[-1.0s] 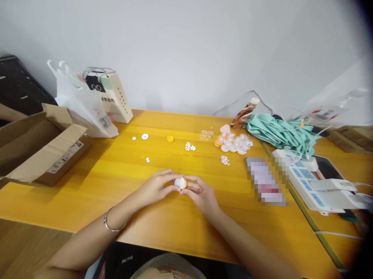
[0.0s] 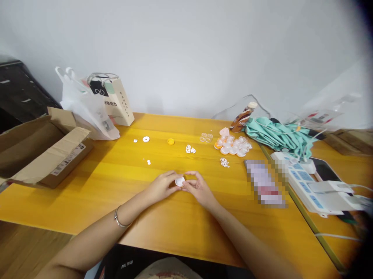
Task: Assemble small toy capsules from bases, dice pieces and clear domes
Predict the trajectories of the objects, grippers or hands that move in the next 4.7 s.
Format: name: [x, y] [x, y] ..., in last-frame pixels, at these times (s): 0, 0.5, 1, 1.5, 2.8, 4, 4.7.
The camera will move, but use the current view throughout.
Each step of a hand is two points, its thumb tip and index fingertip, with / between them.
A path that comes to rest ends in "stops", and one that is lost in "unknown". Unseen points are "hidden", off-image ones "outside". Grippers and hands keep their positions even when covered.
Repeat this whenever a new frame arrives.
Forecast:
left hand: [182, 187]/[185, 179] [177, 185]/[184, 175] [180, 185]/[183, 171] [179, 178]/[181, 178] [173, 168]/[173, 165] stops
right hand: [183, 182]/[185, 176] [224, 164]/[231, 163] [225, 166]/[227, 168] [181, 183]/[177, 186] [188, 155]/[189, 156] [198, 166]/[193, 161] [195, 170]/[192, 167]

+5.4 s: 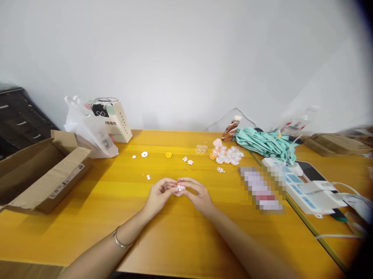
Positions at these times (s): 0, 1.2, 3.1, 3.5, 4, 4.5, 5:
small white dice piece: hidden hidden hidden [196, 175] [189, 180] [183, 186] hidden

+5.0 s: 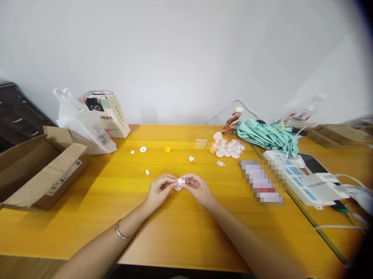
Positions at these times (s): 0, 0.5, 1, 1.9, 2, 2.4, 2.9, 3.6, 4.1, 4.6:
white round insert: [178, 188] [178, 188] [178, 188] [177, 187] [178, 187] [179, 185] [179, 186] [179, 186] [178, 181] [193, 169]
white dice piece with dots: [181, 181] [183, 182] [183, 181] [181, 182] [181, 181] [188, 174] [181, 182] [179, 184] [178, 178] [194, 166]
left hand: [176, 184]/[177, 184] [177, 185]/[179, 183] [178, 186]/[179, 183] [181, 193]/[180, 183] [181, 192]/[181, 183] [179, 190]/[182, 178] [182, 190]/[182, 181] [182, 190]/[182, 183] [179, 185]/[180, 177] [178, 165]/[181, 156]
right hand: [181, 185]/[181, 180] [181, 186]/[182, 181] [182, 184]/[184, 179] [181, 184]/[179, 179] [182, 182]/[180, 178] [187, 175]/[188, 171] [182, 183]/[180, 179] [182, 186]/[177, 184] [181, 184]/[178, 175] [194, 173]/[191, 164]

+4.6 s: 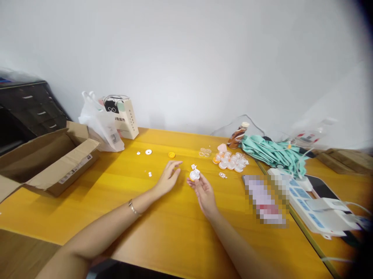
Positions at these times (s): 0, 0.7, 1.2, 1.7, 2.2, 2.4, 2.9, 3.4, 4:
white round insert: [195, 176] [196, 178] [188, 177] [183, 170] [185, 168] [186, 169] [182, 173] [183, 171] [181, 174]
white dice piece with dots: [195, 173] [196, 175] [188, 172] [183, 163] [183, 163] [183, 163] [183, 163] [185, 162] hidden
left hand: [180, 170]/[184, 162] [201, 150]/[200, 144] [185, 157]/[185, 149] [183, 165]/[181, 157] [185, 166]/[178, 159] [186, 165]/[180, 159] [183, 160]/[185, 155] [182, 155]/[188, 154] [186, 159]/[185, 158]
right hand: [194, 180]/[193, 172] [196, 181]/[197, 172] [190, 178]/[190, 171] [184, 173]/[185, 164] [183, 172]/[188, 167] [185, 173]/[189, 168] [189, 170]/[184, 166] [191, 167]/[183, 165] [188, 170]/[182, 165]

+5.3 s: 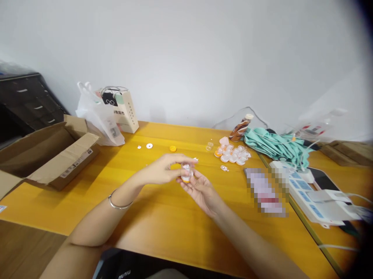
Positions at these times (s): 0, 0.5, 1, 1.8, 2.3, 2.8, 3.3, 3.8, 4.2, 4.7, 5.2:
orange round base: [186, 180] hidden hidden hidden [189, 191] [190, 192] [189, 195] [190, 191] [190, 189] [190, 187] hidden
white round insert: [186, 177] [187, 185] [186, 188] [186, 189] [188, 187] [190, 188] [189, 191] [191, 186] stops
white dice piece with dots: [186, 170] hidden hidden hidden [186, 180] [188, 181] [188, 183] [189, 179] [186, 178] [186, 179] [189, 178]
clear plastic dome: [186, 169] [185, 181] [183, 184] [184, 183] [186, 179] [188, 179] [189, 181] [190, 177] [186, 177] [186, 178] [183, 180]
left hand: [191, 172]/[196, 162] [187, 183]/[190, 179] [185, 191]/[192, 182] [185, 186]/[187, 180] [188, 187]/[189, 177] [188, 189]/[190, 172] [187, 190]/[190, 175] [187, 185]/[191, 172] [189, 185]/[190, 182] [188, 187]/[190, 180] [190, 186]/[183, 181]
right hand: [189, 176]/[185, 167] [187, 189]/[188, 181] [185, 192]/[188, 185] [188, 192]/[188, 184] [192, 187]/[189, 184] [195, 187]/[190, 186] [196, 189]/[187, 185] [197, 182]/[186, 183] [193, 180]/[183, 184] [192, 182]/[186, 182] [191, 187]/[188, 179]

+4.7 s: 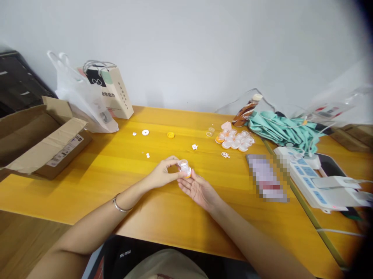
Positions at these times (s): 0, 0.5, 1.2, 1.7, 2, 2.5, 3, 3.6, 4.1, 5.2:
orange round base: [188, 175] hidden hidden [189, 176] [187, 177] hidden hidden [187, 183] [188, 185] [188, 180]
white round insert: [186, 172] [187, 172] [192, 168] [190, 172] [188, 173] [186, 176] [187, 177] [186, 178] [187, 180] [188, 175]
white dice piece with dots: [184, 167] [187, 166] [192, 164] [191, 164] [188, 163] [185, 170] [183, 173] [183, 171] [183, 172] [185, 168]
clear plastic dome: [184, 165] [181, 168] [172, 167] [172, 168] [172, 169] [173, 170] [173, 170] [173, 170] [173, 170] [184, 169]
left hand: [186, 175]/[188, 168] [188, 174]/[181, 169] [175, 172]/[176, 167] [183, 178]/[190, 168] [181, 179]/[187, 171] [182, 181]/[186, 157] [184, 184]/[193, 168] [185, 183]/[192, 172] [185, 184]/[191, 172] [186, 171]/[190, 168]
right hand: [191, 169]/[184, 170] [189, 175]/[186, 167] [196, 168]/[189, 164] [196, 170]/[187, 167] [192, 176]/[186, 168] [189, 182]/[186, 170] [184, 186]/[192, 175] [190, 180]/[189, 174] [193, 176]/[186, 177] [191, 173]/[187, 167]

